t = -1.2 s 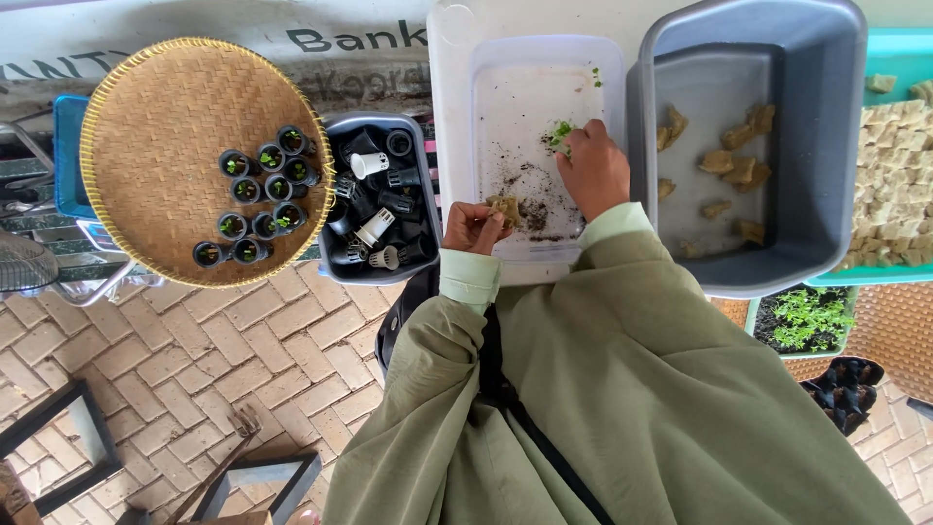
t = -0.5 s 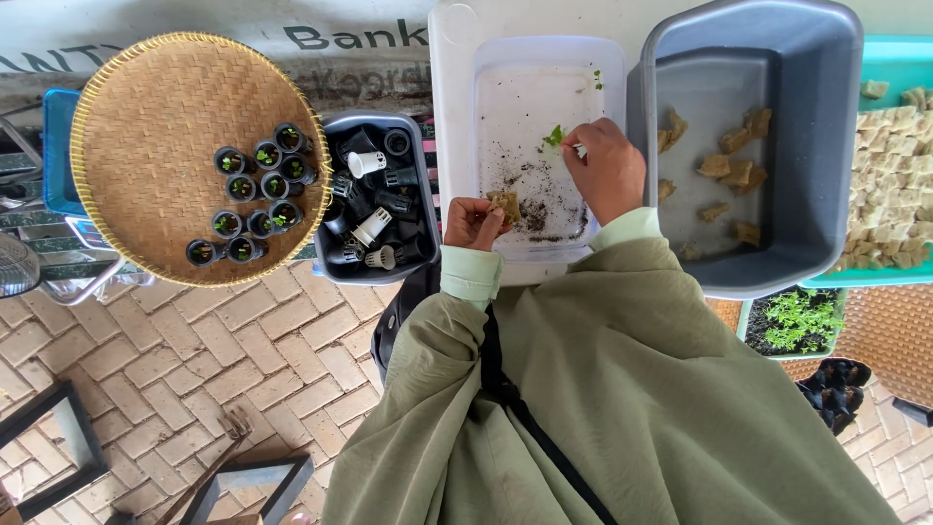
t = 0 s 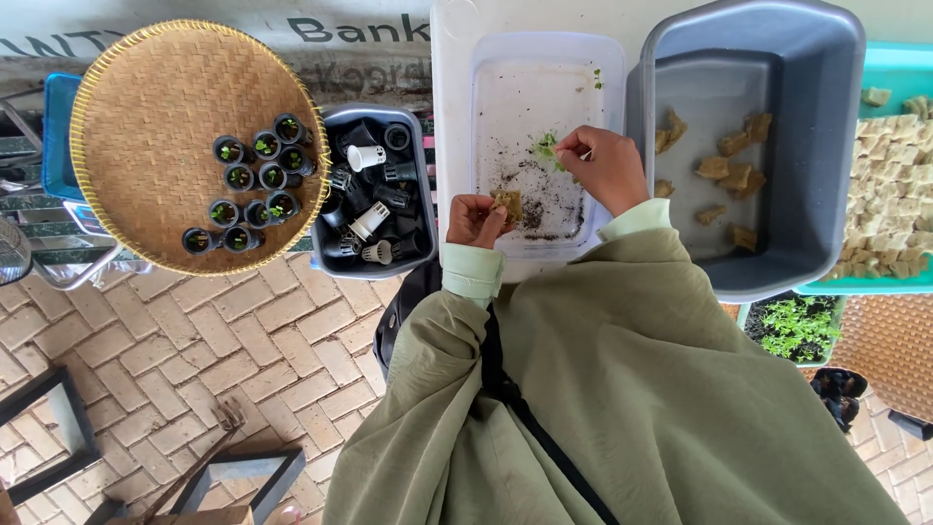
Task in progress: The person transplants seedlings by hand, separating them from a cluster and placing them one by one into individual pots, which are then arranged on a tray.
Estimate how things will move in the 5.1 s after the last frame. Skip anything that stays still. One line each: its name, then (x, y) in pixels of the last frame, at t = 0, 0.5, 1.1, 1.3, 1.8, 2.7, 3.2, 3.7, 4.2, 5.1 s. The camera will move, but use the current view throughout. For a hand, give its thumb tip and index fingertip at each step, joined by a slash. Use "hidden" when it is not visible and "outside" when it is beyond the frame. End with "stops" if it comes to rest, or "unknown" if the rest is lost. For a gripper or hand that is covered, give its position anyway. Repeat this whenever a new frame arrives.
brown rockwool cube: (506, 204) (510, 198) (505, 188) (507, 192) (510, 182) hidden hidden hidden hidden hidden
cluster of green seedlings: (547, 149) (552, 145) (545, 134) (538, 137) (538, 155) (556, 179) stops
left hand: (498, 208)/(491, 203) (514, 200)/(499, 178) (537, 194)/(504, 162) (538, 198)/(508, 165) (548, 174)/(522, 160) (553, 214)/(548, 186) (553, 207)/(546, 202) (535, 209)/(533, 203) (539, 208)/(530, 193) (537, 185)/(527, 166)
right hand: (560, 153)/(562, 149) (566, 139)/(571, 139) (558, 117)/(560, 121) (561, 120)/(563, 123) (562, 142)/(566, 136) (565, 199)/(569, 194) (571, 201)/(578, 198) (586, 185)/(583, 185) (584, 176)/(585, 169) (583, 166)/(586, 165)

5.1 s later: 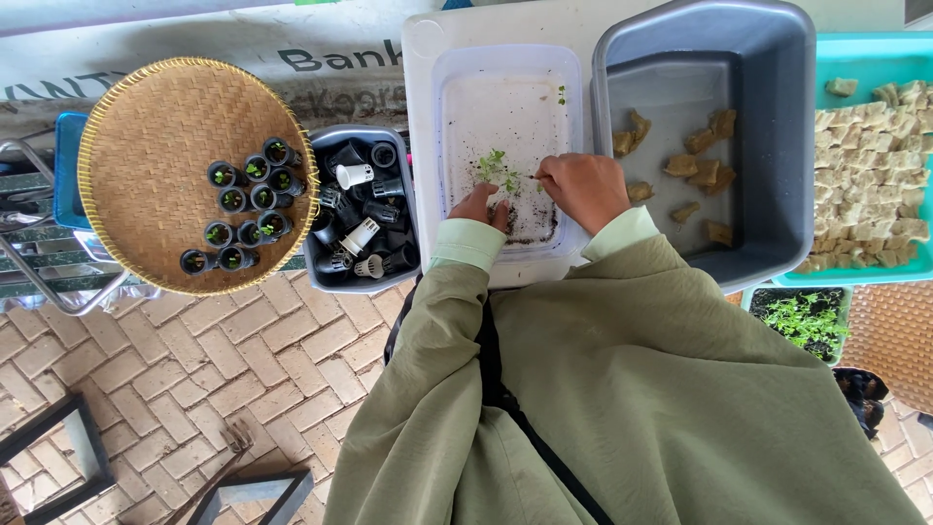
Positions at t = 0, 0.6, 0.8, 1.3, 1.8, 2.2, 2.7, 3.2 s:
single green seedling: (513, 181) (498, 186) (495, 187) (494, 187) (481, 187) (472, 190) hidden hidden
left hand: (504, 203)/(493, 188) (508, 196)/(500, 174) (510, 194)/(505, 178) (498, 192)/(490, 190) (466, 198)/(464, 179) (471, 203)/(459, 190) (458, 203)/(453, 199) (468, 207)/(456, 195)
right hand: (543, 180)/(545, 179) (517, 177)/(523, 168) (510, 181)/(517, 172) (520, 169)/(527, 163) (551, 165)/(552, 159) (506, 229)/(506, 222) (504, 228)/(506, 219) (496, 245)/(499, 240)

